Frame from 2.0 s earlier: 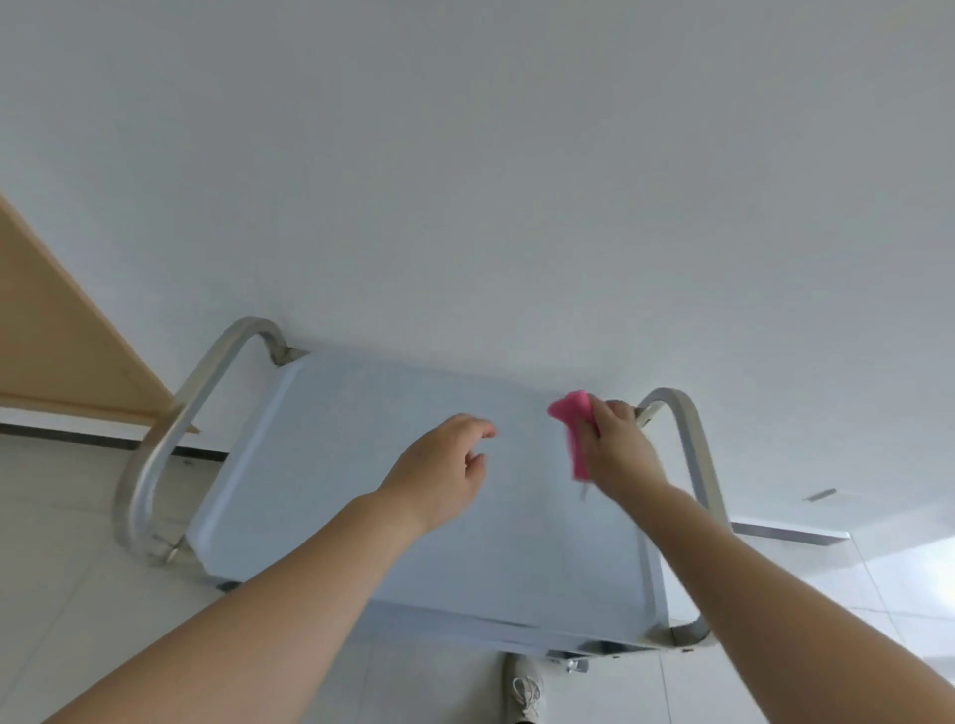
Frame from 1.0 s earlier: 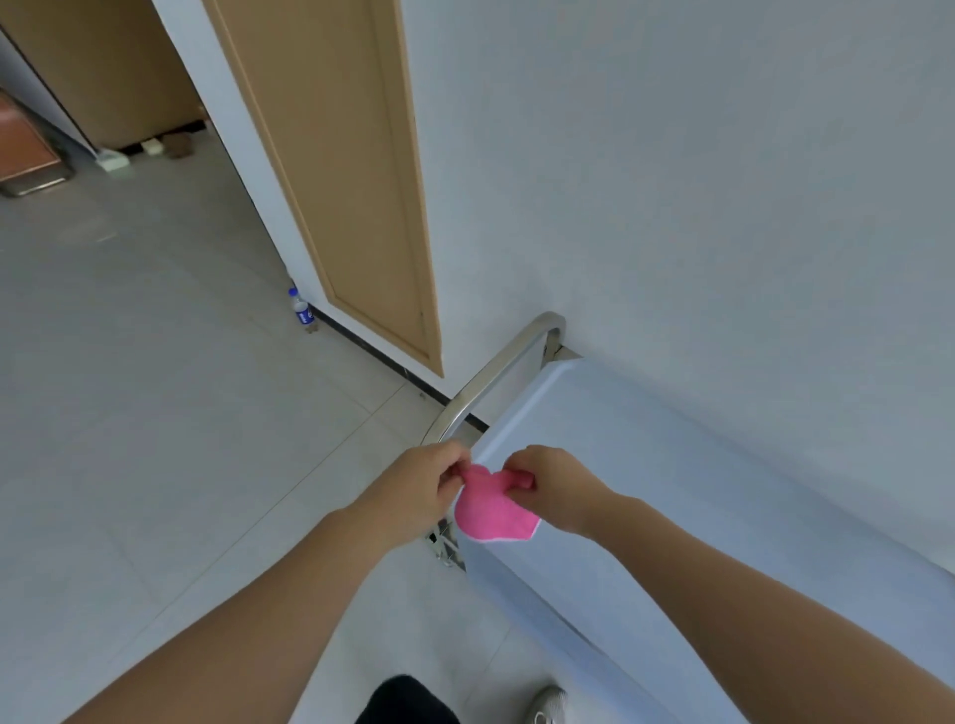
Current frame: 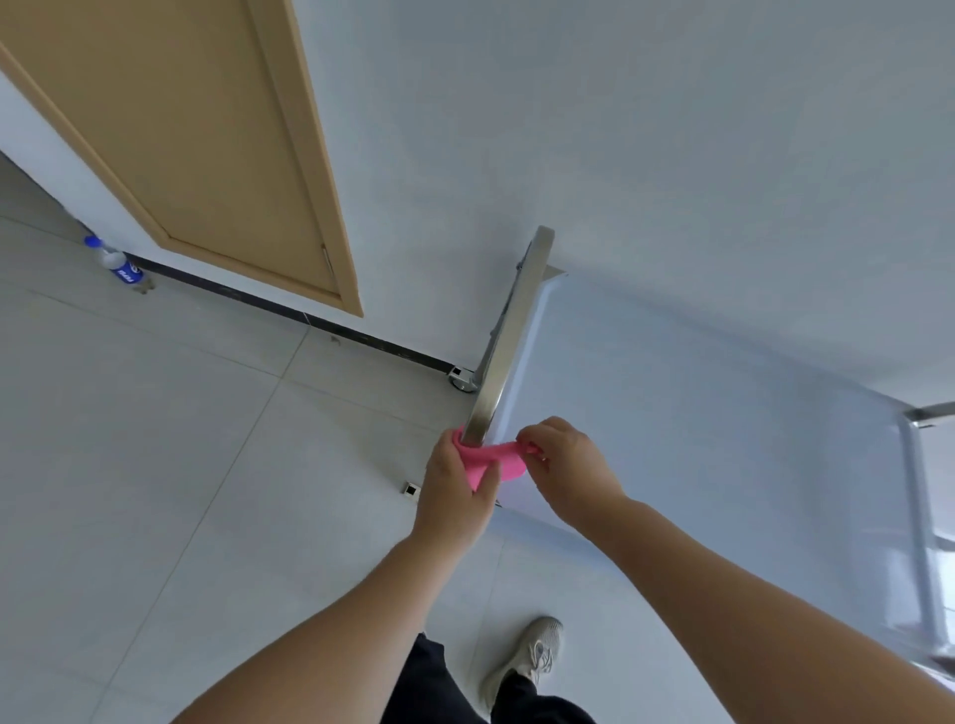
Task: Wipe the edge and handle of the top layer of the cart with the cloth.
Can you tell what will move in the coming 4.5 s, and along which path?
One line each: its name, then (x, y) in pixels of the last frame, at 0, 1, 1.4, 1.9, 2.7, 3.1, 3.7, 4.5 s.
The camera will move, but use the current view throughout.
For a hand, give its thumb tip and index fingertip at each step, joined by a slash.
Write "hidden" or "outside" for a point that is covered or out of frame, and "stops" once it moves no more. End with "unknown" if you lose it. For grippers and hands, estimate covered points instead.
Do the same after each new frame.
pink cleaning cloth: (491, 461) (509, 399) (537, 316) (545, 261) (565, 252) (586, 205) (937, 409) outside
left hand: (489, 458)/(468, 427) (517, 340)/(500, 324) (545, 263)/(524, 249) (543, 284)/(532, 230) (552, 240)/(549, 252) (580, 204)/(570, 215) outside/(949, 353) (775, 714)/(801, 715)
right hand: (532, 448)/(517, 446) (623, 362)/(602, 355) (638, 319)/(619, 313) (610, 297)/(592, 291) (645, 272)/(629, 271) (667, 265)/(650, 260) outside/(941, 393) outside

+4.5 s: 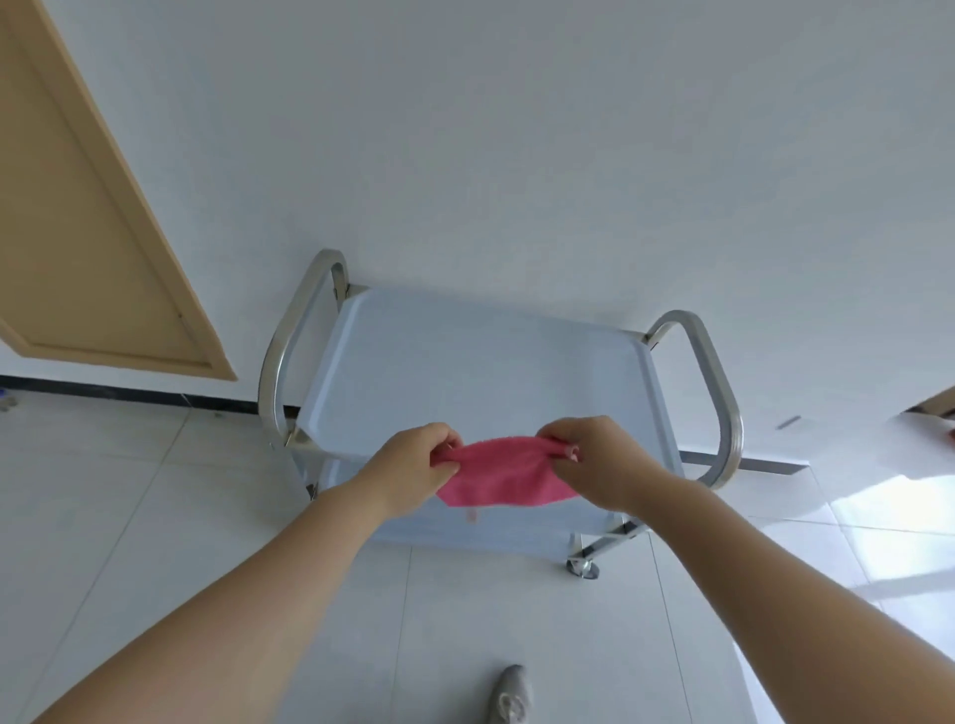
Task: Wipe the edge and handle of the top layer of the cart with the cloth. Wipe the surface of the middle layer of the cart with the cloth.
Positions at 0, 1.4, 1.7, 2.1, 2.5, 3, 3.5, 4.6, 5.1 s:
pink cleaning cloth: (504, 472) (517, 541) (565, 523) (552, 523) (563, 499) (559, 502) (582, 457) (571, 424) (539, 492)
left hand: (451, 465)/(462, 457) (486, 524)/(493, 520) (542, 498)/(546, 492) (543, 495)/(545, 487) (520, 507)/(524, 502) (503, 505)/(504, 507) (510, 503)/(512, 501) (496, 493)/(491, 496) (492, 497)/(486, 498)
right hand: (560, 456)/(532, 452) (559, 537)/(546, 519) (608, 527)/(597, 503) (562, 532)/(549, 516) (563, 498)/(559, 479) (559, 506)/(552, 485) (577, 458)/(576, 439) (562, 421)/(560, 406) (534, 490)/(525, 469)

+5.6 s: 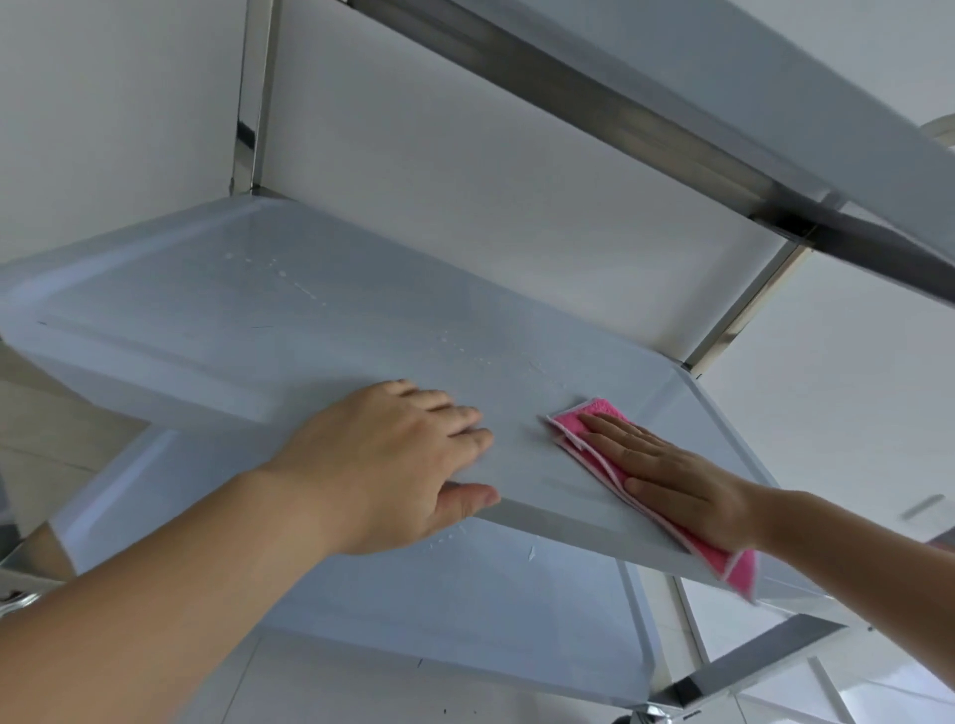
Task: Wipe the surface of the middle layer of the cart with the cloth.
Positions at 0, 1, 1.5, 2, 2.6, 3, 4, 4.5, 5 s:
pink cleaning cloth: (627, 470) (619, 371) (587, 384) (542, 487) (510, 396) (522, 335) (439, 365) (365, 424) (363, 327)
left hand: (493, 480)/(471, 446) (406, 471)/(403, 428) (406, 475)/(403, 431) (404, 479)/(397, 436) (316, 443)/(312, 405) (245, 428)/(257, 376) (225, 417)/(254, 379) (155, 402)/(185, 366) (93, 380)/(132, 340)
right hand: (617, 471)/(583, 428) (596, 347)/(590, 328) (571, 370)/(557, 344) (520, 472)/(481, 413) (486, 376)/(464, 335) (496, 310)/(490, 296) (407, 342)/(391, 313) (324, 389)/(291, 337) (317, 298)/(298, 264)

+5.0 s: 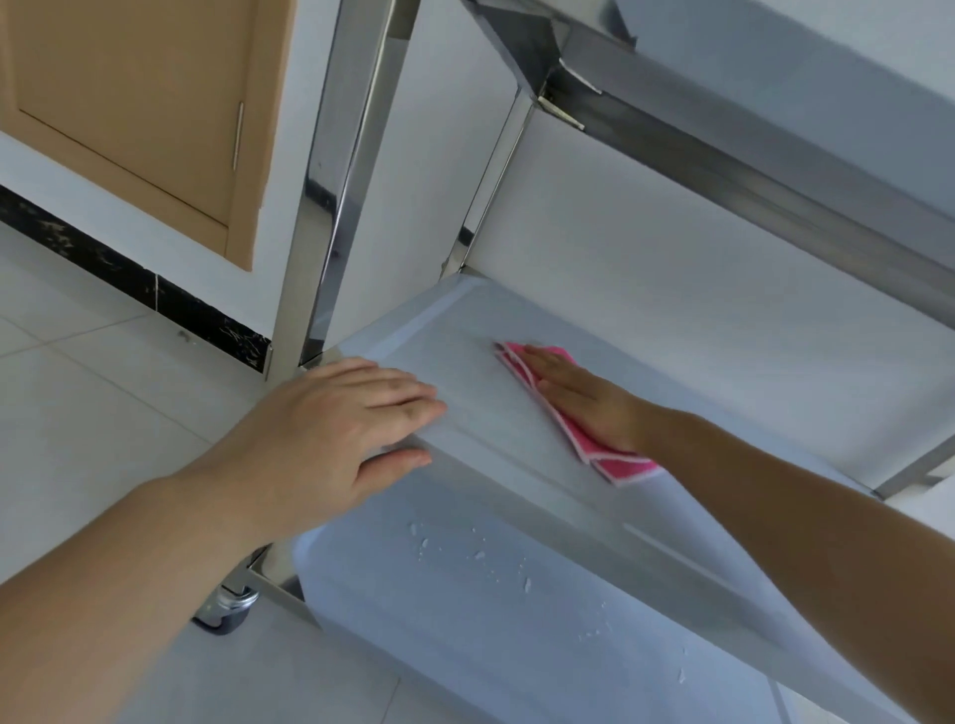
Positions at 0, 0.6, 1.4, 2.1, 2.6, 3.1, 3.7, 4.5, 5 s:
pink cleaning cloth: (575, 413) (583, 356) (485, 447) (489, 350) (495, 317) (484, 306) (442, 352) (380, 432) (290, 525)
left hand: (429, 451)/(436, 413) (354, 428)/(387, 399) (337, 444)/(387, 404) (350, 424)/(392, 397) (356, 401)/(427, 393) (330, 417)/(394, 414) (229, 479)/(297, 459) (142, 493)/(208, 498) (257, 446)/(264, 395)
right hand: (540, 382)/(521, 347) (561, 327)/(558, 317) (444, 406)/(421, 357) (453, 318)/(442, 294) (464, 278)/(462, 267) (446, 273)/(446, 279) (401, 314)/(388, 291) (345, 416)/(314, 347) (235, 427)/(229, 425)

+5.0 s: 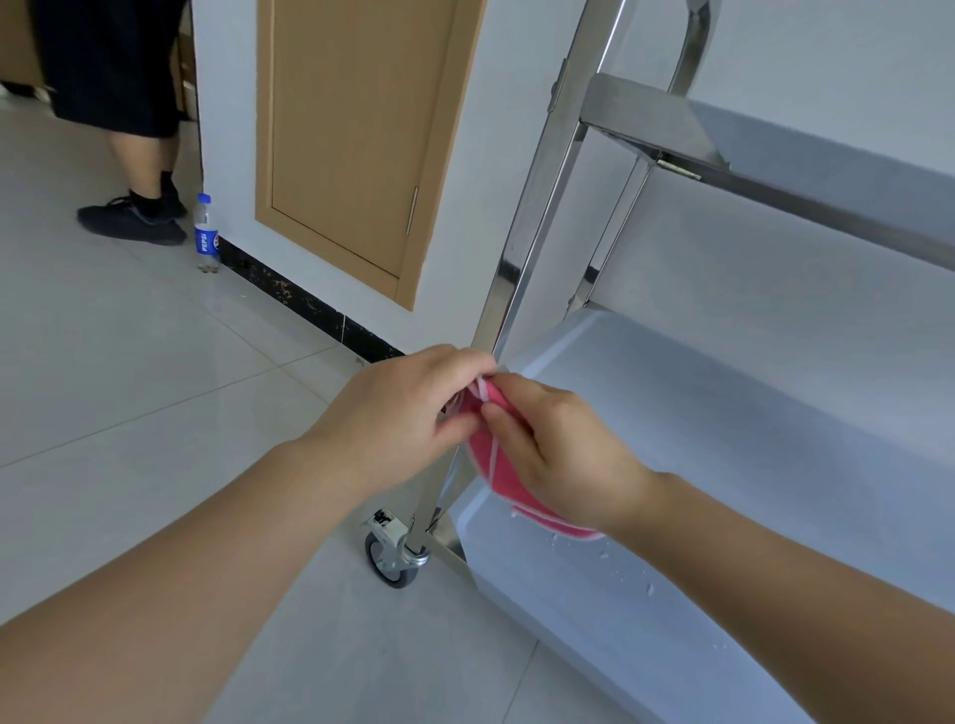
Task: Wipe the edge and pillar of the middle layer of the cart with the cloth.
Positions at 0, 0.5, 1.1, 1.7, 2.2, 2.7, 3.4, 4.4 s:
pink cleaning cloth: (507, 463) (482, 453) (477, 407) (499, 395) (591, 447) (801, 566) outside outside
left hand: (489, 416)/(495, 386) (420, 404)/(437, 411) (459, 391)/(452, 368) (529, 420)/(467, 367) (617, 489)/(580, 414) (800, 614)/(839, 554) outside outside
right hand: (481, 403)/(471, 404) (521, 440)/(503, 407) (494, 379)/(530, 398) (642, 426)/(643, 443) (860, 615)/(847, 637) outside outside outside

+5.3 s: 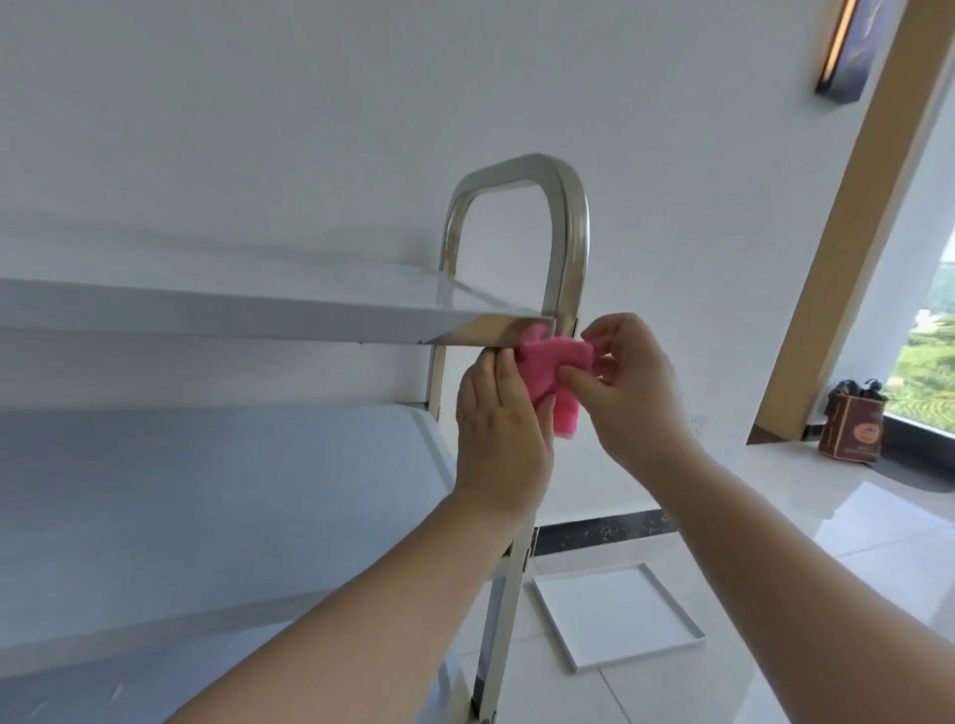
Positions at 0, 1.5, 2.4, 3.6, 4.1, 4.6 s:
pink cleaning cloth: (552, 378) (529, 532) (523, 445) outside outside outside
left hand: (549, 391)/(506, 351) (541, 526)/(497, 499) (536, 428)/(503, 398) outside outside outside
right hand: (566, 371)/(580, 345) (612, 563)/(594, 555) (582, 497)/(559, 482) outside outside outside

